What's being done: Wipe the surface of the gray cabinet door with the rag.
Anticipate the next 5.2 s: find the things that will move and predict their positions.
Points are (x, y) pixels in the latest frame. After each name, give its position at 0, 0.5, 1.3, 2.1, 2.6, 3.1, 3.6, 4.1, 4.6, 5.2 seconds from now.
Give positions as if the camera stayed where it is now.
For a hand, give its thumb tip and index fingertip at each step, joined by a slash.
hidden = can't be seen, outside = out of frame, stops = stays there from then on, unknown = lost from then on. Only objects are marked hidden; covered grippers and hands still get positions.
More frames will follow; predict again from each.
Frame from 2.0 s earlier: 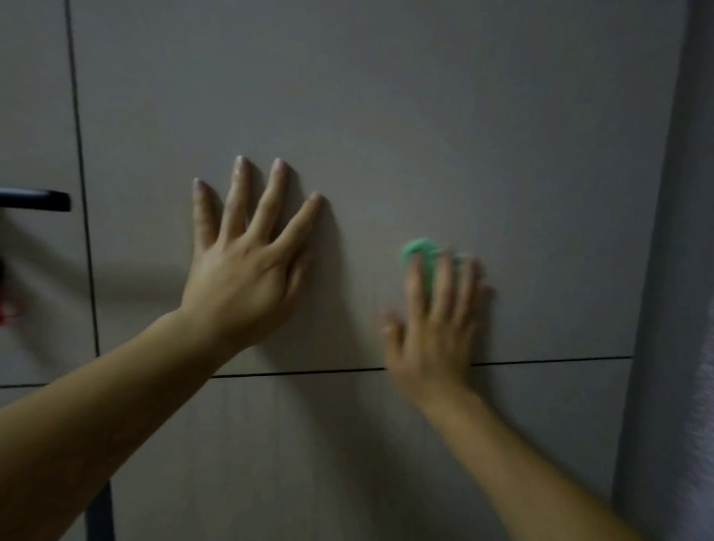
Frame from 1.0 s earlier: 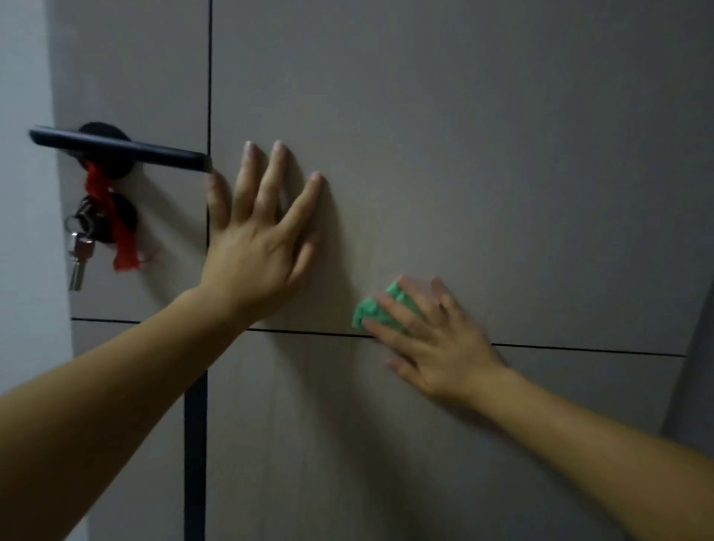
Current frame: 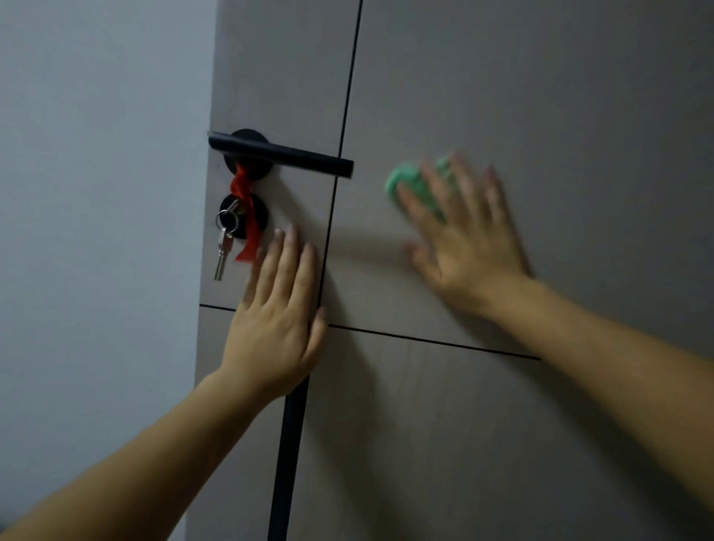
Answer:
green rag: (421, 187) (355, 196) (540, 349) outside (603, 389) (604, 410) (491, 378) (520, 377) (328, 352) (288, 342)
left hand: (322, 305)/(302, 242) (302, 313)/(296, 255) (439, 308)/(443, 251) (560, 337)/(558, 278) (548, 419)/(558, 364) (538, 423)/(542, 361) (396, 394)/(388, 337) (392, 395)/(391, 340) (286, 410)/(269, 356) (324, 347)/(285, 314)
right hand: (406, 239)/(403, 179) (352, 245)/(339, 187) (513, 396)/(520, 340) outside (568, 420)/(590, 376) (573, 438)/(592, 396) (468, 413)/(484, 366) (487, 410)/(506, 362) (337, 408)/(323, 347) (355, 366)/(330, 321)

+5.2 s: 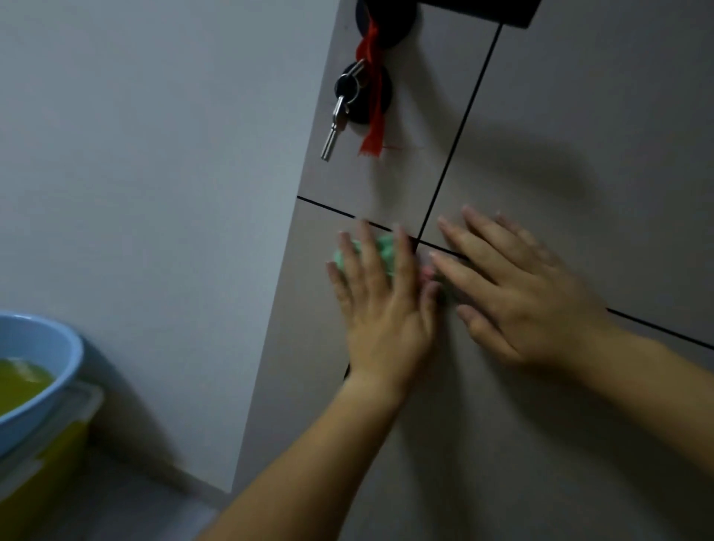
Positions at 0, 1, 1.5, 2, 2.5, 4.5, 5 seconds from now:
green rag: (382, 257) (426, 190) (450, 113) (449, 97) (423, 162) hidden hidden
left hand: (421, 272)/(385, 225) (455, 214)/(436, 151) (472, 156)/(459, 82) (471, 144)/(455, 74) (447, 191)/(400, 127) unknown
right hand: (457, 298)/(436, 241) (522, 295)/(529, 236) (524, 294)/(523, 240) (535, 297)/(525, 236) (540, 297)/(531, 233) unknown

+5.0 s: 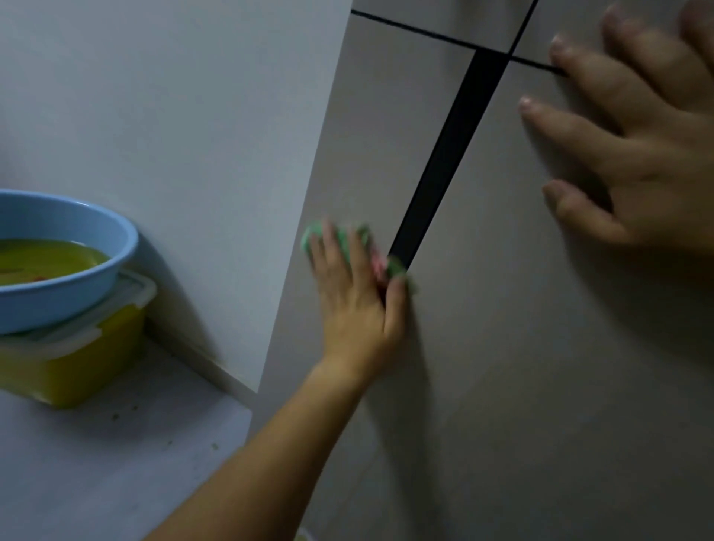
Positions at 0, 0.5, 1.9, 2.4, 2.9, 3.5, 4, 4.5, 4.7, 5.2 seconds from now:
green rag: hidden hidden outside (668, 331) outside outside outside outside outside outside

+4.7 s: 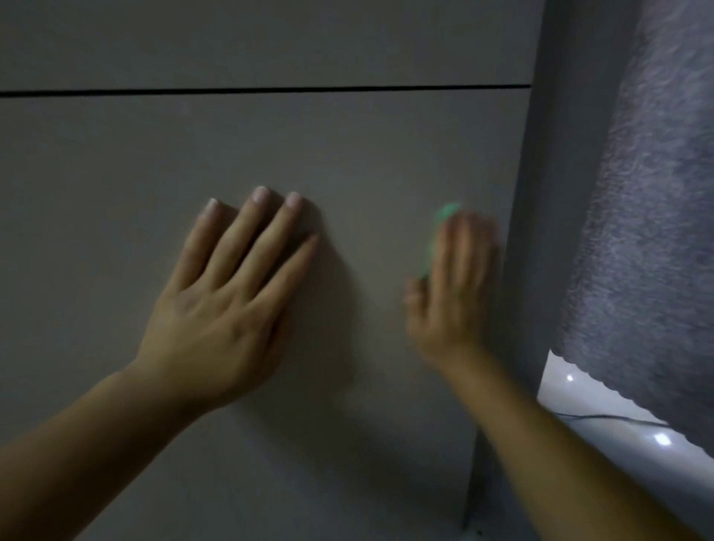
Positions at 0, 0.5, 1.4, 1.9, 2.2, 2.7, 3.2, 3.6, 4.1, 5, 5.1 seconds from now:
green rag: (444, 229) (461, 244) (186, 371) (228, 355) (69, 369) outside outside outside outside (51, 450) (29, 476)
left hand: (290, 291)/(300, 223) (294, 296)/(301, 222) (70, 386)/(38, 310) (45, 390)/(27, 314) outside outside outside outside outside outside outside
right hand: (418, 267)/(450, 215) (436, 266)/(471, 224) (181, 431)/(175, 369) (215, 404)/(229, 341) (29, 453)/(48, 370) outside outside outside outside (50, 517)/(21, 458) outside

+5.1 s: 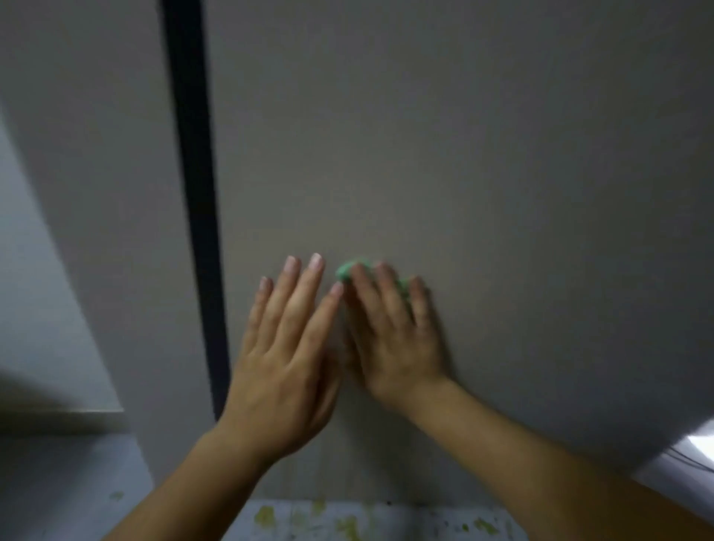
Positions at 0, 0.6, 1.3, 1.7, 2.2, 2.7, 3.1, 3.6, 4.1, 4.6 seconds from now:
green rag: (366, 278) (562, 317) outside outside (666, 370) (600, 372) (518, 373) (400, 349) (205, 375) (208, 369)
left hand: (326, 340)/(331, 276) (547, 341)/(583, 287) (600, 364)/(593, 290) (600, 364)/(591, 293) (585, 369)/(605, 293) (587, 365)/(608, 298) (314, 319)/(294, 265) (311, 323)/(290, 270) (272, 413)/(235, 378) (223, 365)/(174, 366)
right hand: (340, 329)/(346, 274) (539, 357)/(564, 312) (713, 335)/outside outside (638, 390)/(679, 359) (564, 390)/(605, 362) (489, 390)/(535, 355) (390, 388)/(382, 348) (243, 417)/(205, 369) (251, 349)/(210, 317)

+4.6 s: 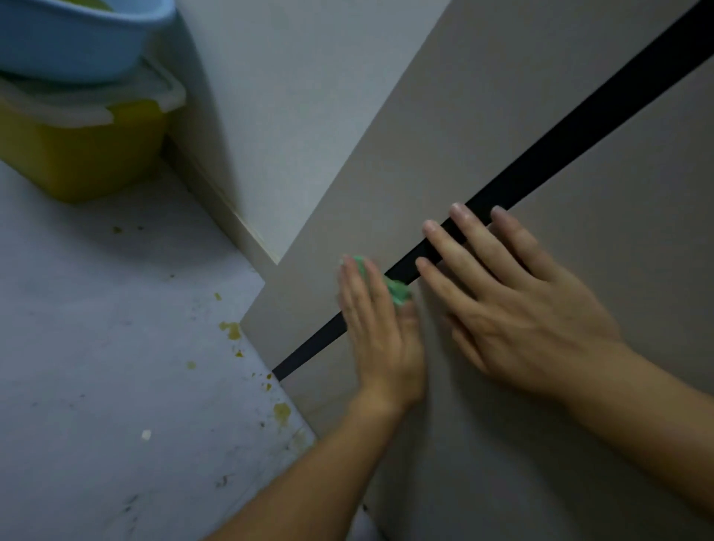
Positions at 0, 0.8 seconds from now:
green rag: (383, 284) (374, 328)
left hand: (400, 294)/(360, 258) (405, 343)/(366, 300)

